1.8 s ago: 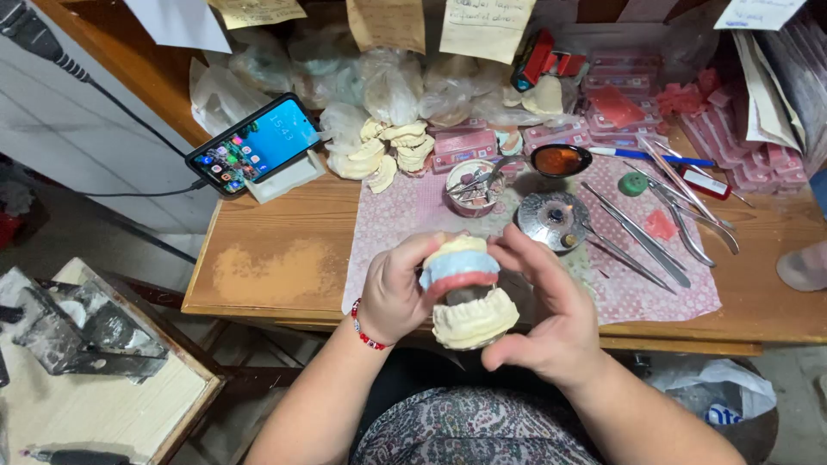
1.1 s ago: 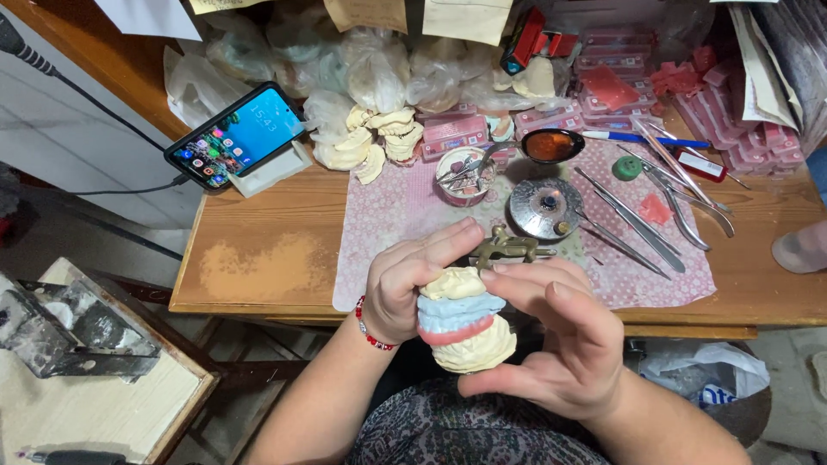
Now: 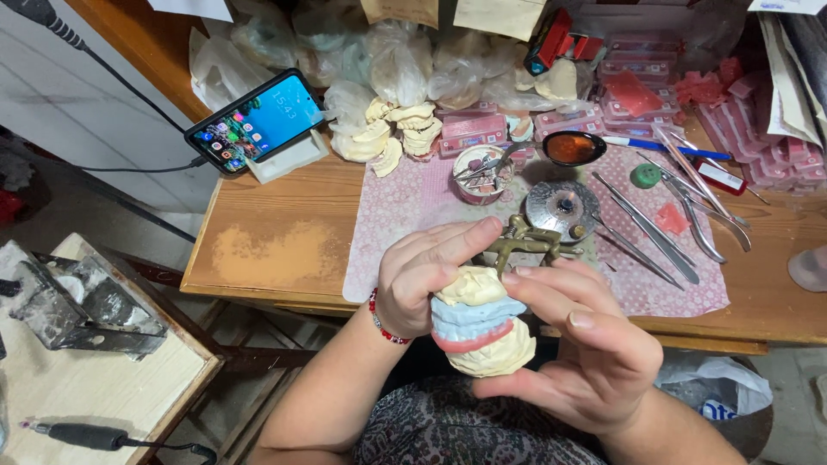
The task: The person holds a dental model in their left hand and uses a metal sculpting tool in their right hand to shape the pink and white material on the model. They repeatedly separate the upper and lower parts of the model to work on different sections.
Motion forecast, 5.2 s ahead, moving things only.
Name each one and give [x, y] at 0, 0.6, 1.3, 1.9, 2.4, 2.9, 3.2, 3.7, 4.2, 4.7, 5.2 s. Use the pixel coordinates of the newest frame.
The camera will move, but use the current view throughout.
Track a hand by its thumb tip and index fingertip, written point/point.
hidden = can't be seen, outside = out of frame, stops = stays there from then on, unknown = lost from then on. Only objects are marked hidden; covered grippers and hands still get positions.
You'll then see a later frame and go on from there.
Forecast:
dental model on hinged metal articulator: [479, 319] [490, 313] [492, 318] [497, 323] [498, 319] [482, 296] [476, 290] [471, 315] [467, 298] stops
thin metal sculpting tool: [638, 254] [638, 254] [638, 254] [638, 254] [638, 254] [638, 254] [638, 254] [625, 243] [653, 263] [672, 165] [664, 169]
left hand: [461, 284]/[446, 274] [476, 293]/[465, 269] [496, 301]/[494, 265] [504, 307]/[507, 266] [516, 316]/[509, 263] [500, 285]/[472, 222] [484, 264]/[461, 201] [487, 305]/[500, 230] [494, 283]/[488, 222] [494, 279]/[495, 221] [490, 276]/[491, 229]
right hand: [482, 396]/[576, 321] [506, 389]/[579, 303] [496, 397]/[529, 329] [507, 406]/[529, 332] [510, 402]/[532, 328] [485, 389]/[523, 342] [498, 386]/[518, 353] [643, 274]/[651, 267] [640, 263]/[655, 239] [687, 161]/[659, 157] [672, 166]/[653, 162]

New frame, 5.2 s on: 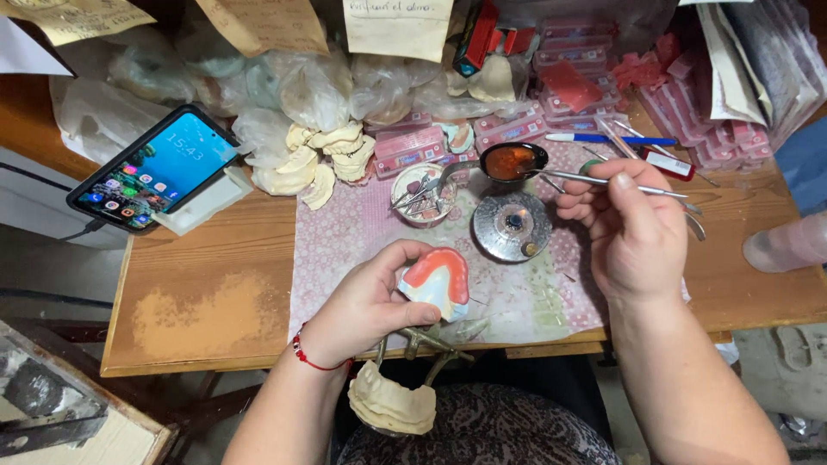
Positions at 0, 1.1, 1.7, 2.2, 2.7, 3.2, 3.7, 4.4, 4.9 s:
thin metal sculpting tool: [607, 183] [541, 291] [547, 302] [546, 301] [541, 323] [541, 321] [555, 319] [560, 321] [559, 330]
right hand: [616, 176]/[596, 171] [561, 300]/[546, 287] [564, 310]/[552, 300] [564, 309]/[552, 297] [549, 323]/[533, 317] [550, 319]/[533, 313] [562, 318]/[547, 311] [565, 319]/[550, 315] [565, 330]/[545, 323]

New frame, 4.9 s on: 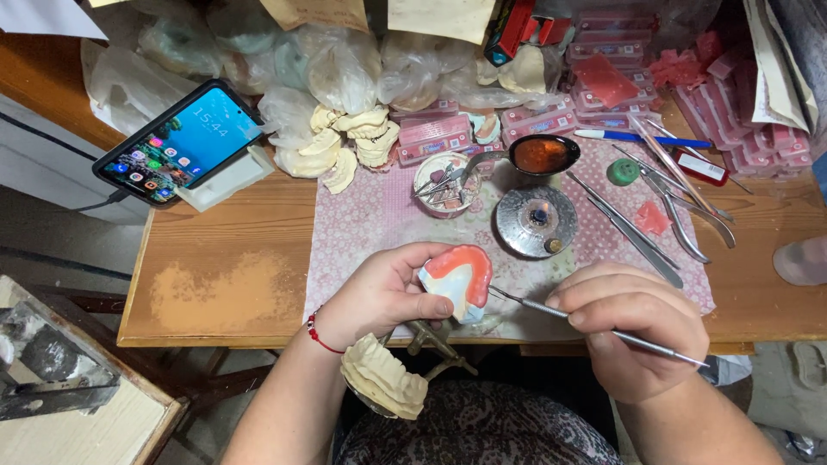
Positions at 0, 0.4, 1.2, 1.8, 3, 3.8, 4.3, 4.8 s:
dental model on hinged metal articulator: [424, 329] [423, 328] [428, 299] [456, 324] [462, 397] [440, 335] [449, 330] [443, 323]
thin metal sculpting tool: [600, 327] [655, 209] [597, 251] [652, 299] [652, 299] [611, 252] [622, 240] [698, 194]
left hand: [452, 310]/[462, 258] [451, 310]/[456, 256] [431, 273]/[406, 213] [449, 302]/[418, 251] [452, 360]/[442, 349] [446, 302]/[414, 235] [460, 293]/[442, 227] [459, 290]/[453, 243]
right hand: [596, 329]/[573, 321] [661, 211]/[647, 195] [615, 264]/[608, 250] [480, 412]/[502, 278] [474, 425]/[499, 369] [618, 279]/[637, 267] [630, 277]/[637, 272] [654, 179]/[646, 152]

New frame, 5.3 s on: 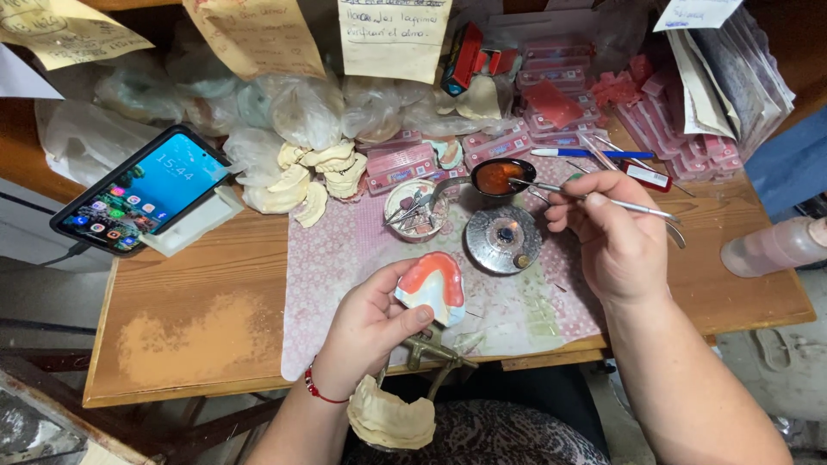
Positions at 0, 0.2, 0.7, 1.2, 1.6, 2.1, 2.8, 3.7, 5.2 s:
dental model on hinged metal articulator: [415, 346] [415, 346] [415, 347] [412, 351] [410, 350] [407, 352] [406, 351] [404, 353] [383, 358]
thin metal sculpting tool: [596, 200] [597, 203] [605, 207] [573, 281] [534, 294] [534, 296] [539, 296] [542, 306] [500, 290]
left hand: [424, 312]/[416, 265] [424, 312]/[417, 266] [429, 313]/[427, 270] [429, 313]/[431, 270] [426, 314]/[436, 272] [422, 314]/[435, 273] [424, 314]/[434, 272] [422, 314]/[430, 273] [400, 323]/[423, 280]
right hand: [589, 195]/[571, 186] [589, 197]/[574, 187] [604, 206]/[589, 200] [583, 285]/[565, 279] [545, 299]/[534, 293] [541, 304]/[532, 295] [541, 304]/[532, 292] [543, 313]/[535, 302] [526, 297]/[514, 288]

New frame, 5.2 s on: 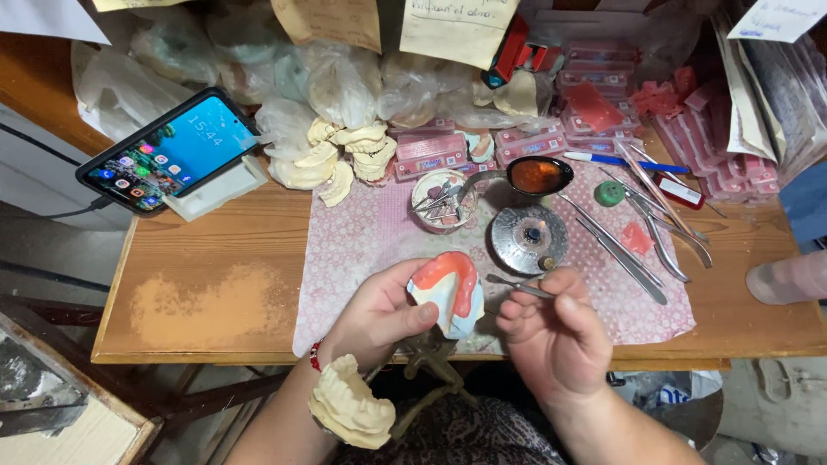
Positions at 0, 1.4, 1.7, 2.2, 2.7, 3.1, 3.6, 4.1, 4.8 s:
dental model on hinged metal articulator: [411, 346] [422, 338] [422, 333] [459, 322] [467, 349] [477, 383] [473, 387] [472, 384] [472, 358]
thin metal sculpting tool: [536, 291] [659, 231] [656, 279] [621, 281] stops
left hand: [435, 313]/[456, 272] [442, 300]/[448, 257] [436, 295]/[429, 247] [456, 287]/[435, 232] [469, 339]/[440, 284] [447, 359]/[443, 344] [445, 360]/[445, 350] [447, 353]/[441, 349] [433, 338]/[466, 313]
right hand: [560, 301]/[549, 290] [648, 229]/[644, 219] [652, 319]/[654, 240] [507, 424]/[531, 308] [478, 436]/[505, 307] [476, 458]/[510, 333] [469, 430]/[509, 355] [464, 427]/[513, 354] [474, 428]/[503, 313]

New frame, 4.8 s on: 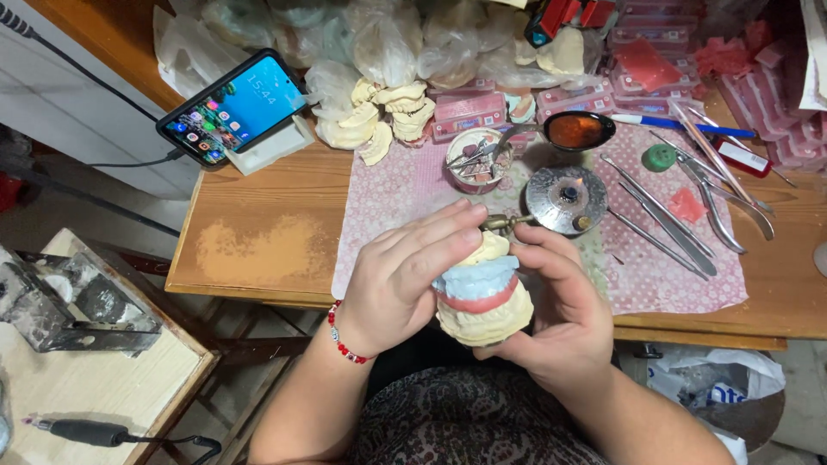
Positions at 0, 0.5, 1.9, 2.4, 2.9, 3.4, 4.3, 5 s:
dental model on hinged metal articulator: [482, 287] [476, 276] [514, 285] [521, 288] [510, 294] [514, 295] [520, 270] [527, 310]
left hand: [444, 263]/[476, 238] [430, 250]/[475, 225] [488, 270]/[512, 233] [486, 274]/[512, 230] [471, 273]/[516, 241] [481, 276]/[523, 244] [494, 268]/[502, 220] [411, 347]/[400, 285]
right hand: [482, 356]/[518, 252] [479, 339]/[510, 242] [499, 348]/[500, 245] [503, 355]/[504, 251] [519, 359]/[525, 246] [519, 361]/[544, 245] [540, 324]/[550, 221] [622, 358]/[594, 221]

